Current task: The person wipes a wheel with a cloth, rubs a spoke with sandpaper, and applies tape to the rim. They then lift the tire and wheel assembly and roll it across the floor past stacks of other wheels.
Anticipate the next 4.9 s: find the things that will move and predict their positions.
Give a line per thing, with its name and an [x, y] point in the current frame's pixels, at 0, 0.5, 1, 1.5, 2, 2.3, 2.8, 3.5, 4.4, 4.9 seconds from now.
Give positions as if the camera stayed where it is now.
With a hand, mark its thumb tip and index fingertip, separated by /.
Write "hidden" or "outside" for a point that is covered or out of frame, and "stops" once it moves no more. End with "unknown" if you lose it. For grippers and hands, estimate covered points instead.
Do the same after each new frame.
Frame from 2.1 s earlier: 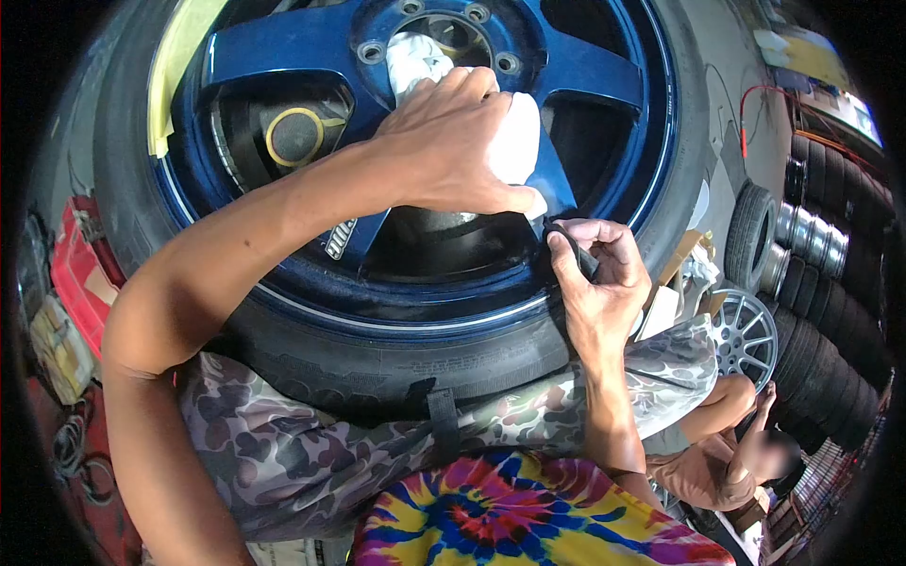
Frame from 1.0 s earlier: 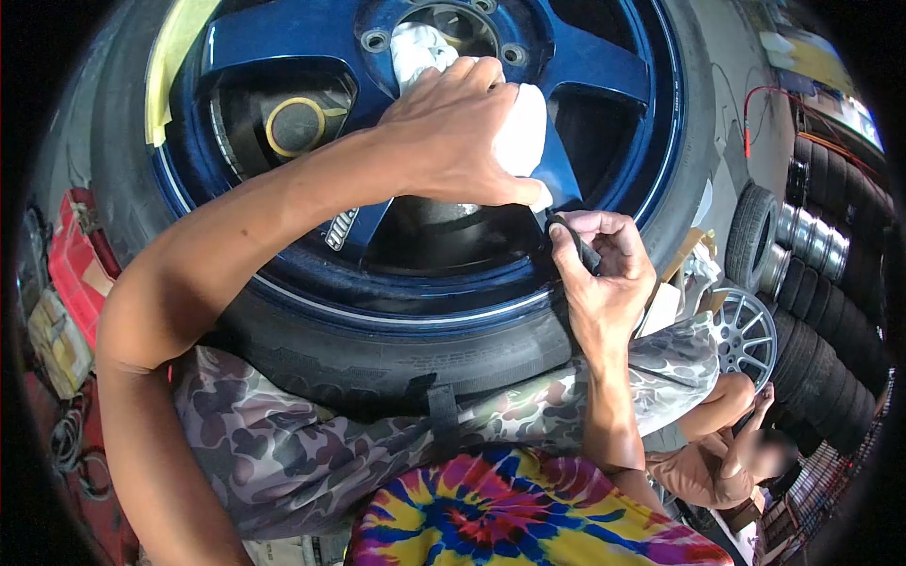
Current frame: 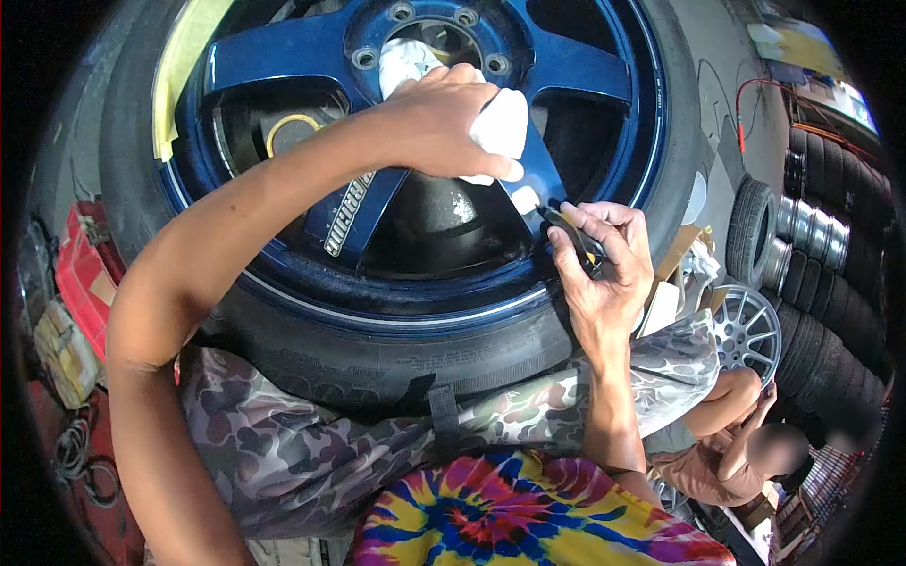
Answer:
white cloth: [481, 110] [486, 149] [432, 105] [413, 95] [423, 101] [425, 98] [427, 97] [428, 96] [429, 97] [415, 90]
black and yellow sandpaper: [576, 239] [637, 256] [640, 251] [632, 247] [612, 234] [622, 222] [639, 229] [589, 234] [580, 232] [578, 232]
left hand: [503, 177]/[478, 87] [505, 272]/[561, 212] [440, 188]/[496, 130] [510, 237]/[536, 154] [506, 271]/[533, 203] [492, 246]/[515, 173] [490, 243]/[514, 173] [485, 234]/[516, 168] [482, 234]/[519, 165] [457, 204]/[501, 130]
right hand: [557, 228]/[570, 206] [620, 250]/[632, 241] [628, 246]/[637, 241] [622, 237]/[629, 236] [609, 231]/[615, 236] [599, 232]/[618, 239] [634, 228]/[627, 224] [574, 238]/[588, 208] [566, 238]/[580, 199] [565, 238]/[578, 199]

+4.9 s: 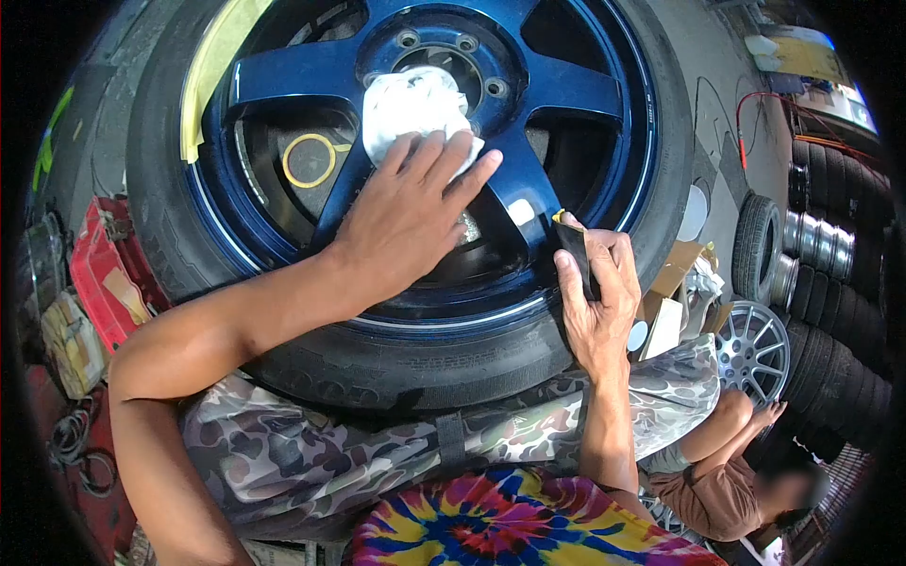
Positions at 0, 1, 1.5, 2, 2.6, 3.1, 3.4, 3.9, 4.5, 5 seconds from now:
black and yellow sandpaper: [572, 248] [541, 241] [543, 246] [548, 231] [530, 235] [522, 232] [529, 224] [527, 225] [518, 235] [522, 233]
left hand: [457, 223]/[497, 151] [432, 206]/[473, 130] [439, 211]/[505, 158] [448, 213]/[520, 198] [439, 216]/[496, 168] [443, 221]/[497, 164] [441, 217]/[499, 163] [438, 210]/[496, 163] stops
right hand: [560, 254]/[572, 216] [523, 256]/[520, 213] [521, 262]/[517, 218] [545, 247]/[550, 211] [525, 250]/[518, 205] [523, 251]/[517, 202] [528, 240]/[527, 193] [525, 244]/[524, 198] [518, 252]/[512, 208] [524, 251]/[516, 206]

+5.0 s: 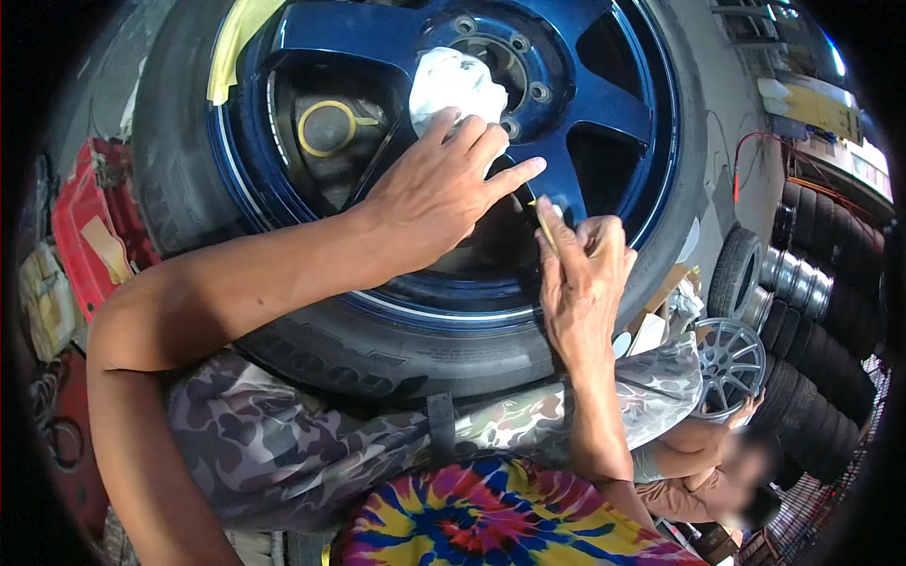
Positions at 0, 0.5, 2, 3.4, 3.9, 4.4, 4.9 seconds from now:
white cloth: [457, 89] [457, 90] [471, 98] [523, 154] [494, 103] [510, 101] [512, 97]
black and yellow sandpaper: [546, 226] [547, 223] [544, 247] hidden [729, 226] [648, 218] [666, 222]
left hand: [472, 190]/[537, 158] [470, 191]/[539, 158] [487, 202]/[553, 170] [503, 246]/[551, 218] [498, 177]/[497, 121] [515, 176]/[523, 116] [508, 180]/[515, 125]
right hand: [545, 244]/[546, 201] [545, 240]/[551, 197] [545, 272]/[550, 234] [689, 209]/[693, 193] [725, 215]/[726, 209] [644, 221]/[653, 202] [673, 228]/[677, 239]

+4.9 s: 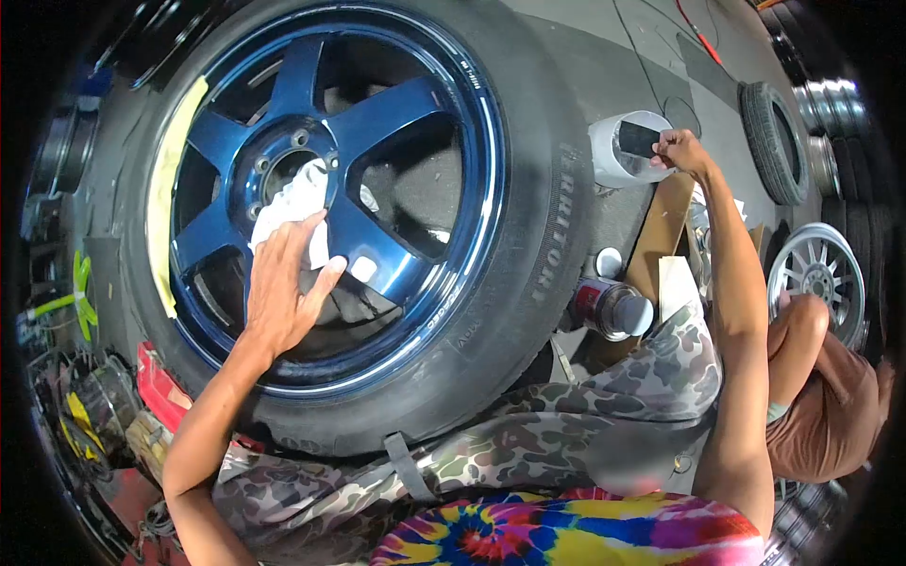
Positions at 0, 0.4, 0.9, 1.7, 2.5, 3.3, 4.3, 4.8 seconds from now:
white cloth: [296, 204] [299, 206] [290, 211] [296, 206] [276, 183] [306, 219] stops
black and yellow sandpaper: [638, 140] [640, 143] [653, 137] [642, 151] [244, 135] [427, 280] [400, 262] [405, 262]
left hand: [340, 261]/[323, 213] [386, 284]/[325, 201] [388, 270]/[323, 205] [311, 221]/[309, 210] [245, 100]/[268, 102] [305, 204]/[296, 198] [314, 212]/[309, 224] [312, 208]/[311, 217]
right hand: [651, 141]/[662, 150] [646, 143]/[659, 150] [645, 137]/[656, 138] [630, 158]/[636, 158] [261, 181]/[218, 157] [431, 301]/[394, 267] [419, 279]/[375, 242] [424, 280]/[384, 245]

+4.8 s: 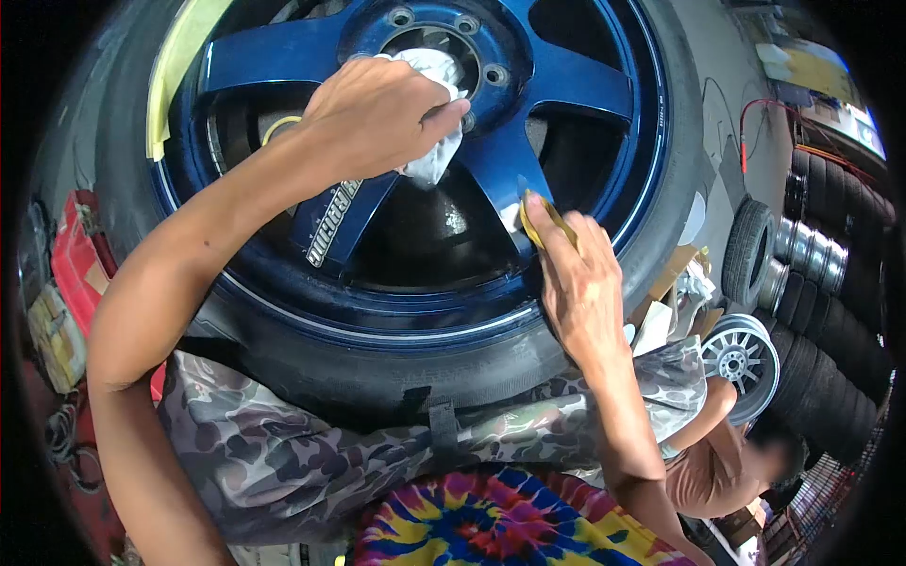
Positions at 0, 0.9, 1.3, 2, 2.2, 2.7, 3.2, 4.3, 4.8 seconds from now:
white cloth: [436, 102] [457, 98] [456, 106] [451, 92] [450, 91] [451, 92] [443, 92] [445, 104] [447, 104]
black and yellow sandpaper: [544, 225] [544, 220] [577, 251] [542, 250] [519, 234] [509, 208] [520, 226] [518, 244] [518, 244]
left hand: [459, 105]/[430, 110] [464, 142]/[473, 102] [472, 183]/[506, 146] [440, 153]/[466, 125] [440, 151]/[466, 122] [442, 153]/[468, 123] [436, 151]/[465, 122] [439, 179]/[531, 195] [435, 179]/[523, 186]
right hand: [544, 250]/[538, 199] [546, 245]/[541, 195] [566, 269]/[565, 220] [549, 268]/[549, 221] [535, 264]/[527, 217] [524, 247]/[517, 198] [531, 266]/[530, 219] [533, 278]/[525, 236] [531, 278]/[525, 237]

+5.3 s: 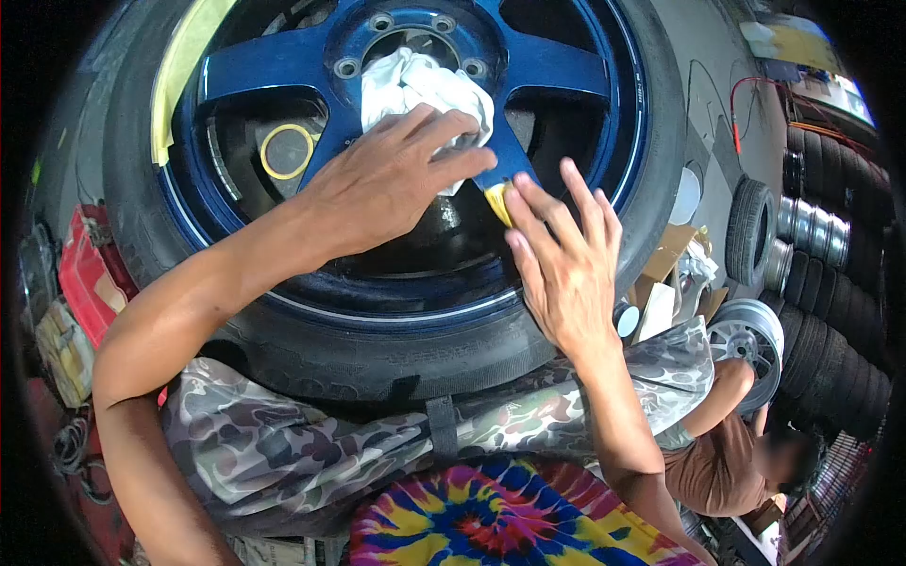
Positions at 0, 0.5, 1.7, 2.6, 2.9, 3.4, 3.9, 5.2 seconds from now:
white cloth: [425, 96] [414, 90] [404, 88] [417, 100] stops
black and yellow sandpaper: [501, 202] [509, 207] [490, 221] [490, 226] [497, 226] [476, 205] [478, 187] [487, 178]
left hand: [422, 166]/[491, 154] [420, 167]/[471, 109] [410, 150]/[461, 111] [431, 156]/[472, 122] [437, 169]/[481, 131] [434, 160]/[479, 122] [428, 158]/[480, 119] [435, 162]/[477, 121]
right hand: [512, 238]/[512, 191] [520, 235]/[514, 189] [507, 253]/[492, 205] [506, 262]/[496, 212] [510, 264]/[505, 214] [492, 240]/[483, 192] [491, 229]/[482, 180] [504, 216]/[495, 170]

